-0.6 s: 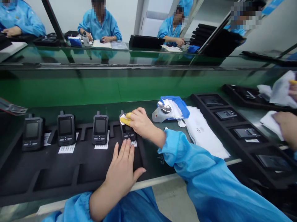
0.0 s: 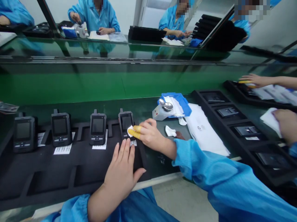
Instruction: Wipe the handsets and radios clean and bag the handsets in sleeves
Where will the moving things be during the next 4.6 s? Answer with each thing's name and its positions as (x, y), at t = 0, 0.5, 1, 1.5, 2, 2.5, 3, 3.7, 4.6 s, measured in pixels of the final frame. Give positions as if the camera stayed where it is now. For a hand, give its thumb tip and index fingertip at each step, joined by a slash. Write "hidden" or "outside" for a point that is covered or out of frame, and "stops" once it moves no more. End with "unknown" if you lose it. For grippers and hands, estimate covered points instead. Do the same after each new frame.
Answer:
small white wiping cloth: (130, 131) (125, 129) (111, 127) (98, 137) (95, 137) (101, 145) (71, 123) (58, 123) (59, 128)
left hand: (143, 166)/(133, 145) (143, 166)/(134, 146) (104, 161)/(103, 154) (105, 161)/(102, 149) (105, 160)/(102, 150) (104, 160)/(102, 150) (69, 161)/(69, 153) (76, 160)/(70, 150) (69, 159)/(69, 151)
right hand: (136, 132)/(128, 132) (129, 131)/(123, 129) (116, 129)/(111, 129) (100, 139)/(98, 138) (98, 139)/(97, 138) (106, 148)/(102, 148) (80, 124)/(75, 126) (60, 125)/(61, 128) (63, 130)/(61, 130)

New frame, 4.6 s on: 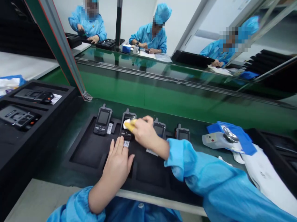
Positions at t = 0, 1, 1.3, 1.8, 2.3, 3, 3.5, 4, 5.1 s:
small white wiping cloth: (127, 124) (95, 115) (91, 110) (97, 110) (94, 108) (114, 133) (249, 168) (253, 176) (235, 149)
left hand: (130, 153)/(128, 146) (109, 147)/(107, 148) (110, 146)/(107, 147) (110, 146)/(107, 147) (110, 147)/(108, 148) (104, 148)/(103, 153) (115, 153)/(114, 157) (161, 172)/(162, 174) (195, 184)/(189, 169)
right hand: (131, 127)/(126, 125) (107, 122)/(108, 124) (105, 116)/(104, 117) (111, 114)/(110, 115) (107, 113)/(107, 115) (124, 136)/(119, 139) (259, 181)/(236, 167) (258, 189)/(237, 174) (213, 148)/(199, 141)

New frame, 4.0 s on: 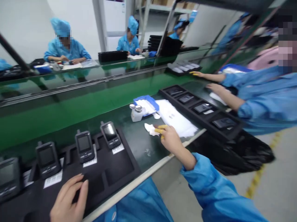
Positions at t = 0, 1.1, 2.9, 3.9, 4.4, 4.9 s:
small white wiping cloth: (151, 129) (115, 127) (140, 138) stops
black handset with antenna: (110, 135) (110, 135) (110, 135) (110, 135) (111, 135) (85, 140)
white plastic sleeve: hidden (168, 118) hidden outside hidden hidden
left hand: (85, 181)/(86, 183) (124, 164)/(119, 154) (118, 177)/(122, 175) (75, 174)/(84, 175) (74, 179)/(79, 177) (81, 179)/(80, 177)
right hand: (163, 133)/(154, 130) (125, 127)/(117, 127) unknown

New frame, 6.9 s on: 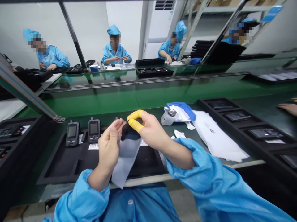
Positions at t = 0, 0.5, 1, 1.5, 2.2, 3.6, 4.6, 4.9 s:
black handset with antenna: (131, 132) (139, 133) (135, 129) hidden hidden hidden hidden hidden
black handset with antenna: (119, 128) (119, 128) (119, 128) (119, 128) (119, 128) (119, 128) (103, 128) (109, 129)
white plastic sleeve: (125, 160) (130, 164) (136, 129) (141, 139) (143, 145) stops
white plastic sleeve: hidden hidden hidden hidden (213, 131) (99, 165) (102, 167) (102, 167)
left hand: (115, 126)/(121, 121) (128, 138)/(128, 136) (126, 114)/(127, 117) (137, 130)/(131, 120) (147, 155)/(145, 146) (100, 144)/(100, 144) (103, 148)/(100, 138) (103, 145)/(103, 138)
right hand: (129, 121)/(129, 122) (138, 117)/(137, 117) (136, 132)/(134, 112) (141, 129)/(140, 132) (213, 126)/(217, 125) (119, 117)/(119, 116) (113, 106)/(115, 108) (116, 107)/(117, 110)

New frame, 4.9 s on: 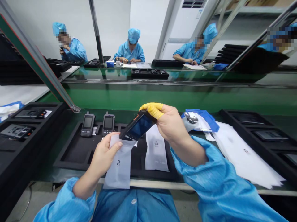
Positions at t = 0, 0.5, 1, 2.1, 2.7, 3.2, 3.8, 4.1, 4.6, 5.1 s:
black handset with antenna: (138, 126) (138, 130) (145, 129) (161, 123) (155, 128) (149, 125) (142, 131) hidden hidden hidden
white plastic sleeve: (118, 162) (120, 160) (127, 156) (133, 145) (135, 139) (136, 134) (132, 127) (126, 141) (128, 142) (131, 144)
white plastic sleeve: hidden hidden hidden hidden hidden hidden hidden hidden (233, 144) (257, 123)
left hand: (122, 141)/(120, 134) (124, 133)/(127, 133) (128, 130)/(133, 129) (139, 124)/(141, 126) (143, 117)/(141, 130) (131, 110)/(139, 104) (126, 102)/(136, 105) (121, 116)/(127, 118) unknown
right hand: (147, 105)/(144, 107) (135, 111)/(134, 114) (138, 108)/(139, 112) (160, 98)/(156, 102) (151, 103)/(149, 105) (155, 119)/(147, 114) (148, 135)/(143, 113) (204, 125)/(199, 118) (241, 136)/(244, 136) (241, 124)/(237, 125)

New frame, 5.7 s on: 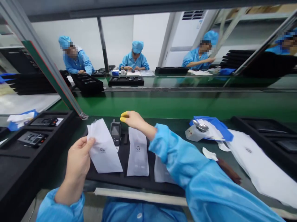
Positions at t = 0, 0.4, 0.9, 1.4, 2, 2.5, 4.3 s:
black handset with antenna: (116, 132) (118, 130) (125, 113) (130, 118) (123, 128) hidden hidden
white plastic sleeve: (103, 147) (101, 152) (108, 156) (113, 156) (116, 154) (107, 136) (124, 140)
white plastic sleeve: (260, 162) (260, 162) (260, 162) (260, 162) (260, 162) (260, 162) (215, 120)
left hand: (95, 137)/(93, 138) (93, 139)/(95, 138) (108, 145)/(104, 140) (115, 147)/(110, 141) (114, 139)/(118, 140) (93, 121)/(104, 125) (134, 141)/(134, 139)
right hand: (121, 120)/(120, 119) (112, 120)/(115, 120) (128, 92)/(127, 100) (133, 93)/(132, 103) (118, 107)/(118, 114) (105, 140)/(105, 121) (202, 124)/(199, 126)

